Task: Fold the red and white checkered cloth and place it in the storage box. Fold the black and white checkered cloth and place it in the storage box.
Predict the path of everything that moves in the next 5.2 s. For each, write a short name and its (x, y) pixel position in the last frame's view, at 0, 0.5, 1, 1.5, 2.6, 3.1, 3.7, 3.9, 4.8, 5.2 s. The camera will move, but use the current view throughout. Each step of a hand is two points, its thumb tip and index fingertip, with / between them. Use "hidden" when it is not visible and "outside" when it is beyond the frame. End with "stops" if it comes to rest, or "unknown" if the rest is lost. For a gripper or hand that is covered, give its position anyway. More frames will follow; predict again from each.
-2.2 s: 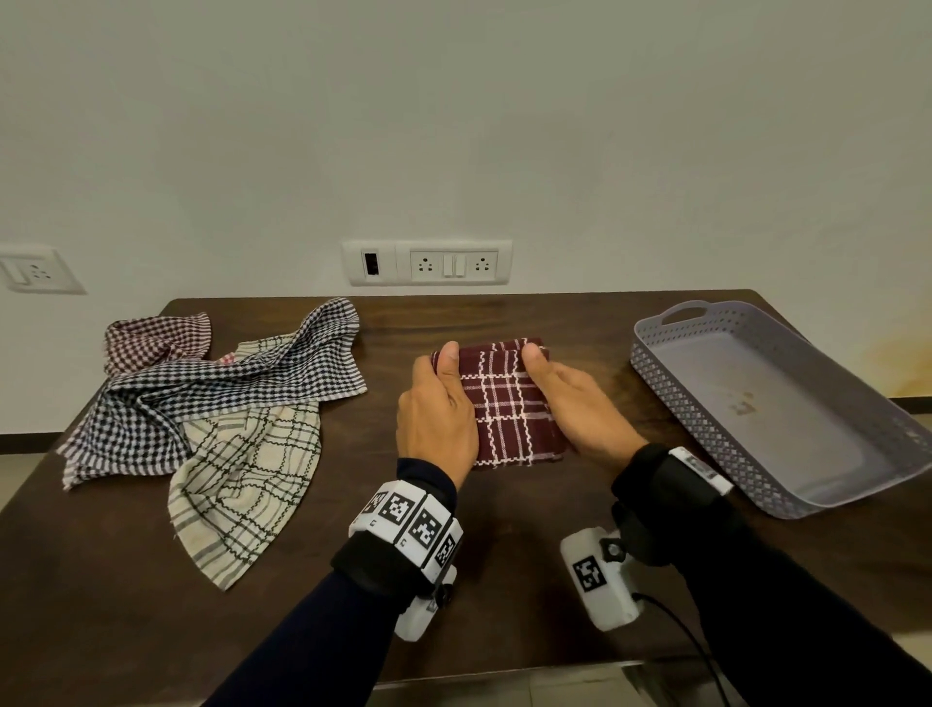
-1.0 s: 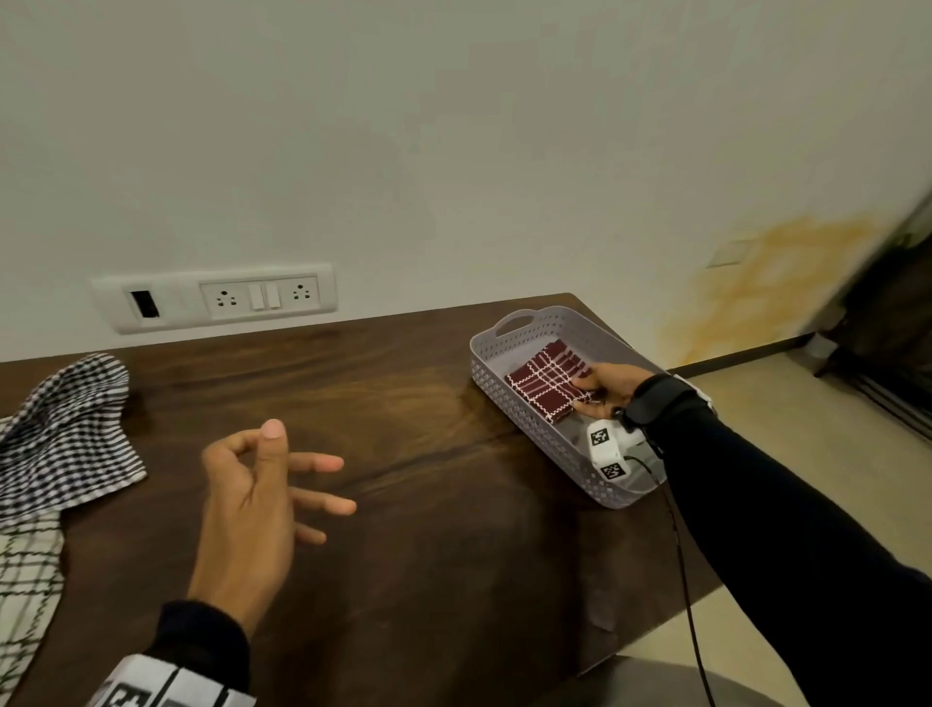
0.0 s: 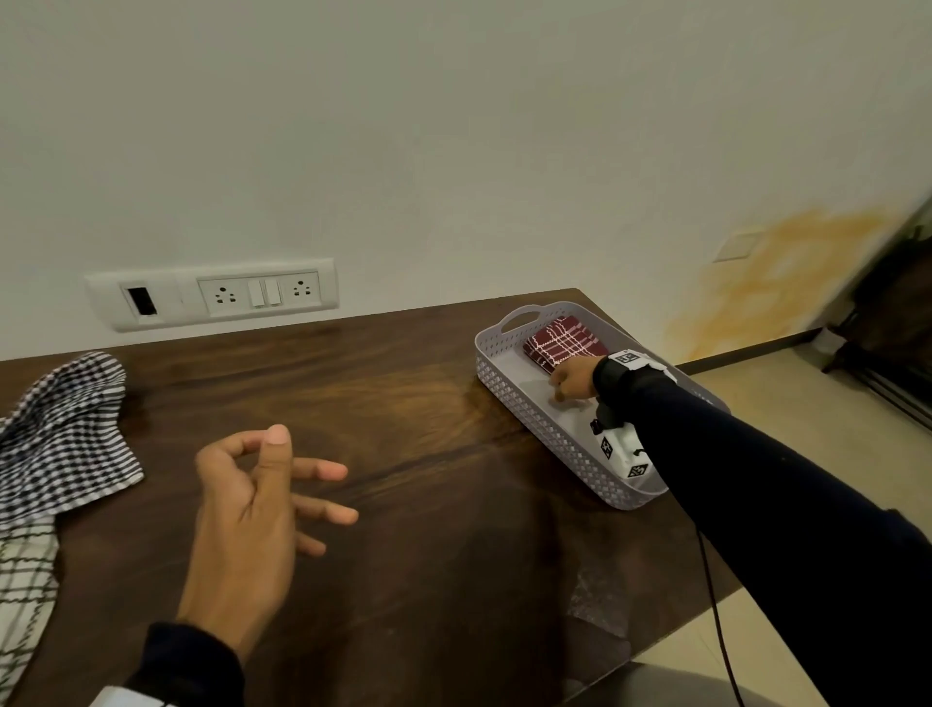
black and white checkered cloth: (61, 445) (61, 445) (61, 445) outside hidden (85, 47) (305, 216) (295, 98) (288, 560) (297, 570)
left hand: (273, 428)/(275, 422) (212, 417)/(222, 417) outside outside unknown
right hand: (556, 398)/(557, 388) (457, 332)/(465, 348) (85, 507)/(92, 502) (65, 479)/(70, 472) (188, 268)/(163, 283) outside outside outside (441, 468)/(438, 471) (430, 522)/(452, 523)

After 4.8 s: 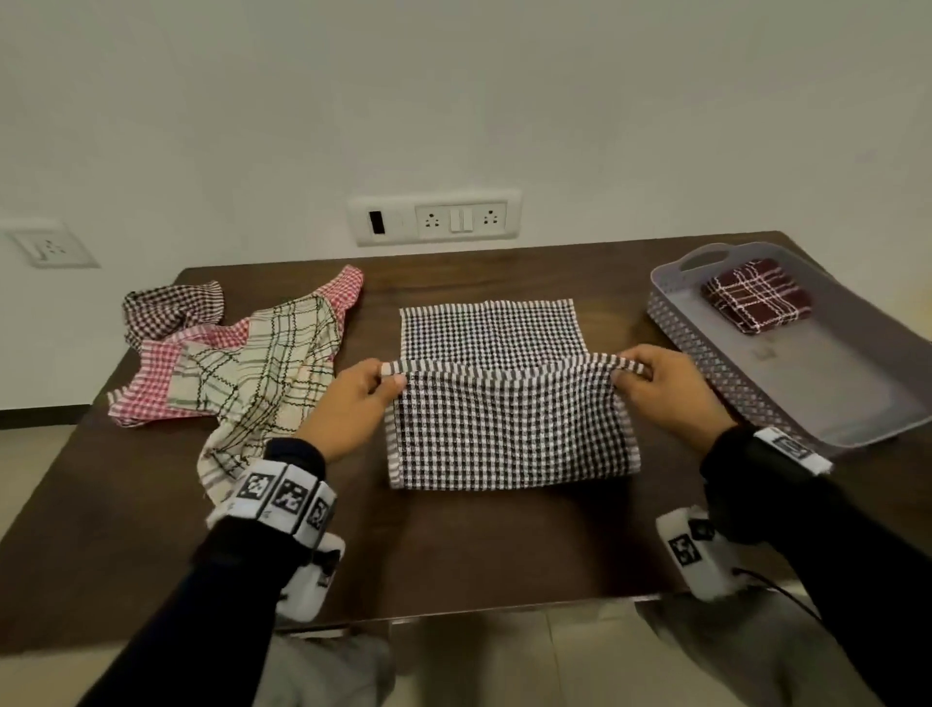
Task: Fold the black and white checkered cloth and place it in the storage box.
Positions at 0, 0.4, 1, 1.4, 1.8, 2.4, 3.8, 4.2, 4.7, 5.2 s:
black and white checkered cloth: (507, 396) (503, 414) (517, 427) (524, 488) (517, 461) (519, 466) (521, 467) (519, 477) (521, 480) (537, 475)
left hand: (408, 377)/(398, 396) (422, 410)/(415, 430) (440, 389)/(415, 410) (416, 476)/(420, 464) (422, 422)/(405, 408) (418, 425)/(394, 399) (514, 514)/(483, 447) (489, 583)/(474, 467) (469, 499)/(479, 422) (471, 512)/(469, 418)
right hand: (611, 376)/(607, 378) (589, 423)/(612, 426) (597, 394)/(610, 381) (630, 459)/(633, 455) (610, 406)/(616, 400) (622, 410)/(624, 390) (521, 527)/(552, 454) (558, 523)/(594, 456) (607, 457)/(641, 450) (597, 432)/(605, 421)

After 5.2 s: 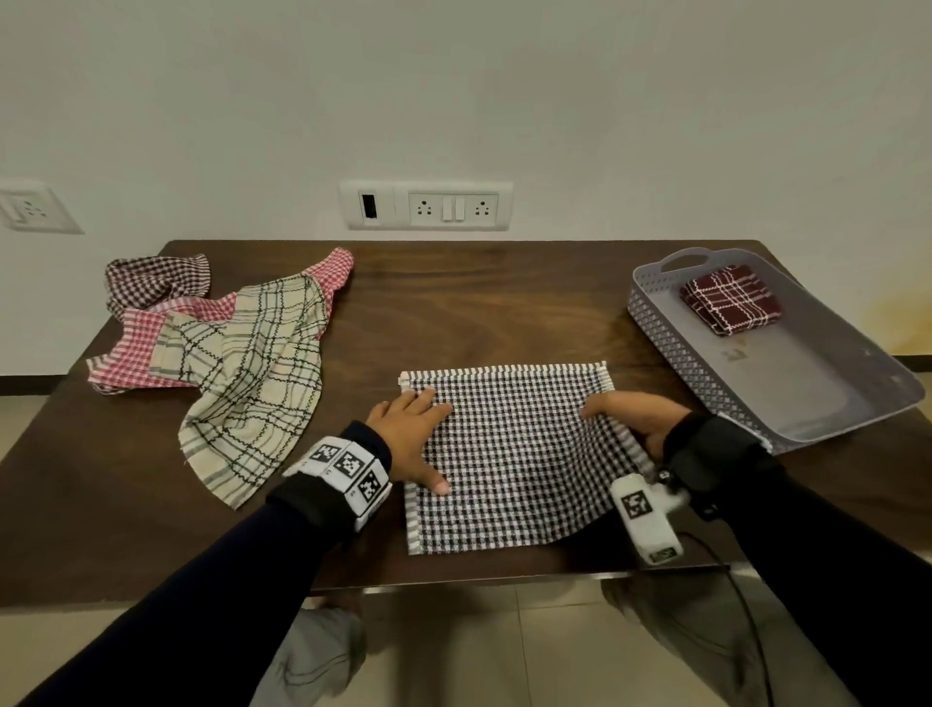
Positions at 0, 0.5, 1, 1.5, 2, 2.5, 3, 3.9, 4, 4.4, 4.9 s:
black and white checkered cloth: (513, 455) (472, 449) (469, 455) (472, 452) (470, 450) (464, 463) (466, 468) (461, 481) (459, 482) (459, 437) (465, 420)
left hand: (447, 491)/(450, 402) (397, 408)/(410, 402) (400, 406)/(412, 403) (428, 404)/(416, 398) (420, 391)/(408, 394) (448, 416)/(449, 377) (460, 430)/(445, 389) (466, 512)/(485, 461) (451, 512)/(481, 483) (413, 366)/(437, 405) (427, 410)/(416, 417)
right hand: (572, 419)/(581, 412) (459, 433)/(472, 395) (422, 453)/(434, 411) (411, 487)/(408, 434) (419, 522)/(413, 468) (474, 435)/(467, 393) (466, 433)/(497, 385) (516, 624)/(485, 536) (511, 579)/(484, 537) (491, 412)/(490, 426) (501, 384)/(505, 400)

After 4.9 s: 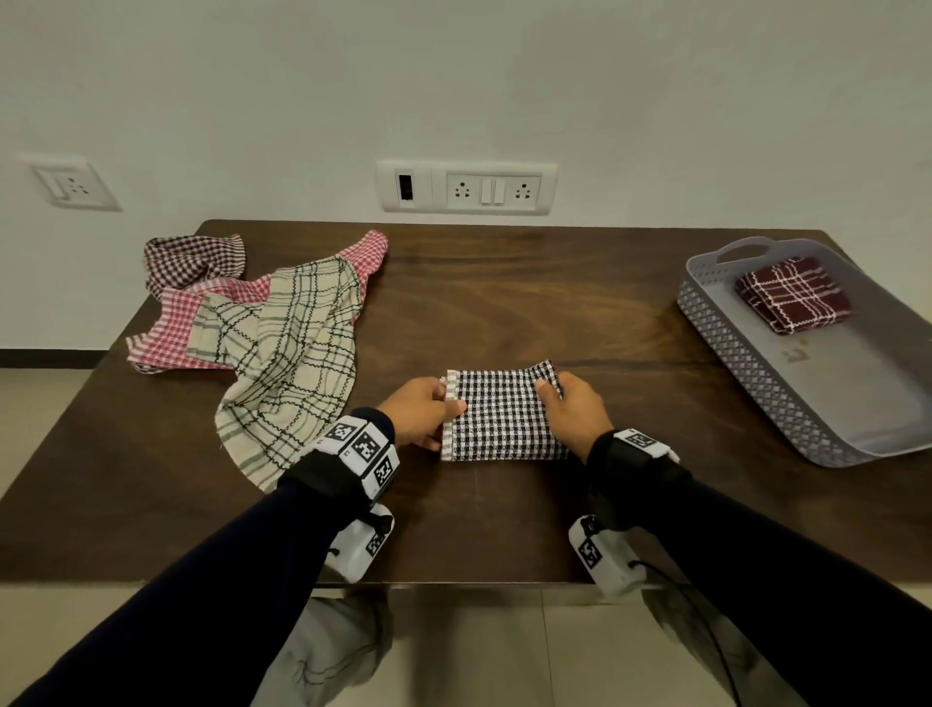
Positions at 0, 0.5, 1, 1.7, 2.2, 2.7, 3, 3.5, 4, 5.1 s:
black and white checkered cloth: (502, 414) (502, 414) (492, 412) (504, 410) (512, 406) (749, 278) (822, 261) (751, 316) (742, 308) (767, 319)
left hand: (464, 402)/(452, 409) (464, 384)/(440, 378) (490, 423)/(474, 381) (506, 439)/(473, 380) (508, 441)/(475, 379) (519, 385)/(489, 313) (523, 381)/(491, 311) (526, 382)/(490, 311) (529, 387)/(496, 314) (452, 346)/(424, 295)
right hand: (542, 378)/(544, 395) (537, 364)/(557, 363) (491, 418)/(502, 375) (506, 410)/(560, 366) (513, 406)/(518, 397) (786, 281)/(790, 267) (869, 243)/(853, 239) (777, 342)/(785, 340) (768, 347)/(772, 351) (569, 328)/(586, 315)

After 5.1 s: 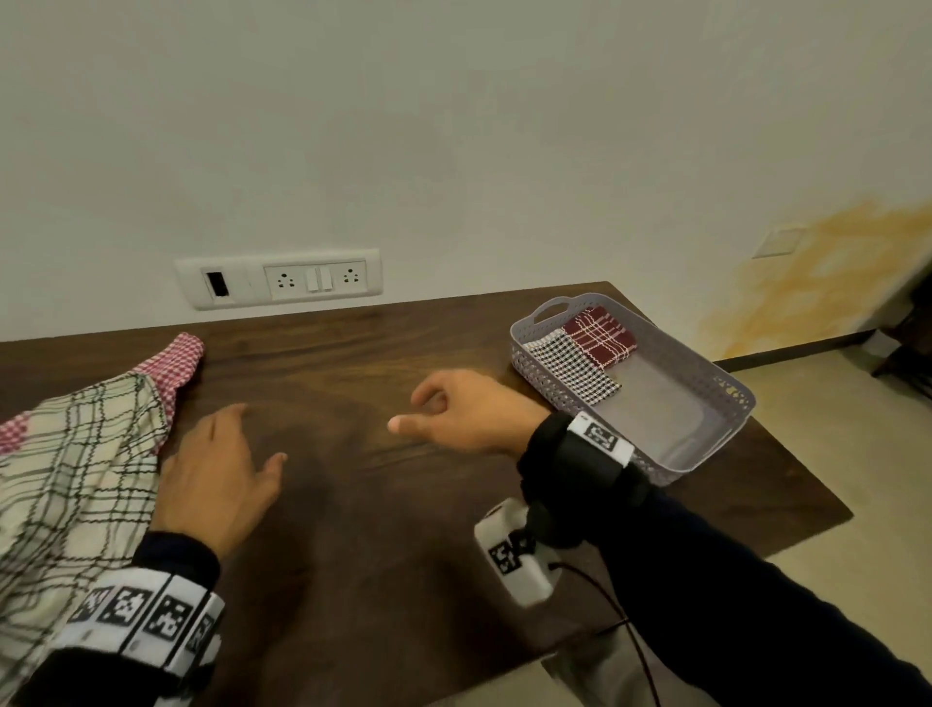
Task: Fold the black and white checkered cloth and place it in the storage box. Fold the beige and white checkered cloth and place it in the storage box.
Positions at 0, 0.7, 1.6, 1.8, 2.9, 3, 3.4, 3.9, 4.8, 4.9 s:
beige checkered cloth: (76, 496) (87, 453) (165, 471) (227, 531) (323, 374) (325, 362) (331, 262) (358, 368) (377, 522) (381, 529)
left hand: (276, 460)/(236, 409) (127, 502)/(32, 490) (295, 489)/(318, 451) (326, 506)/(355, 451) outside outside outside outside (133, 598)/(122, 615) (135, 597)/(124, 624)
right hand: (383, 428)/(407, 405) (313, 545)/(334, 535) (327, 482)/(289, 417) (338, 497)/(321, 468) (530, 313)/(507, 273) (517, 274)/(497, 250) (532, 133)/(507, 101) (562, 359)/(542, 345) (537, 518)/(545, 527) (549, 531)/(552, 535)

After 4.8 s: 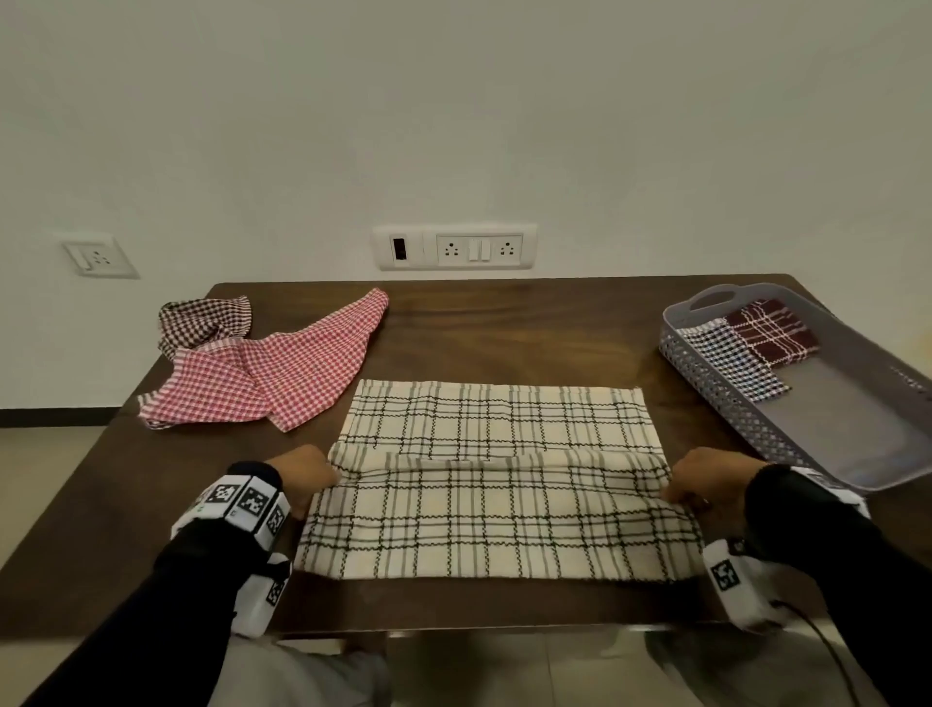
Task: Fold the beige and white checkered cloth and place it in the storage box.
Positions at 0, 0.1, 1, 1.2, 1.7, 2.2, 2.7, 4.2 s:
beige checkered cloth: (499, 478) (502, 485) (498, 463) (500, 452) (499, 462) (500, 462) (501, 462) (534, 466)
left hand: (332, 478)/(324, 488) (334, 477)/(326, 493) (351, 413)/(361, 401) (352, 402)/(364, 384) (355, 417)/(357, 391) (500, 452)/(493, 408) (460, 455)/(421, 414) (560, 506)/(532, 442)
right hand: (672, 499)/(682, 507) (684, 514)/(689, 516) (661, 432)/(642, 405) (659, 419)/(646, 389) (648, 427)/(641, 400) (497, 456)/(503, 413) (572, 460)/(599, 419) (683, 434)/(678, 438)

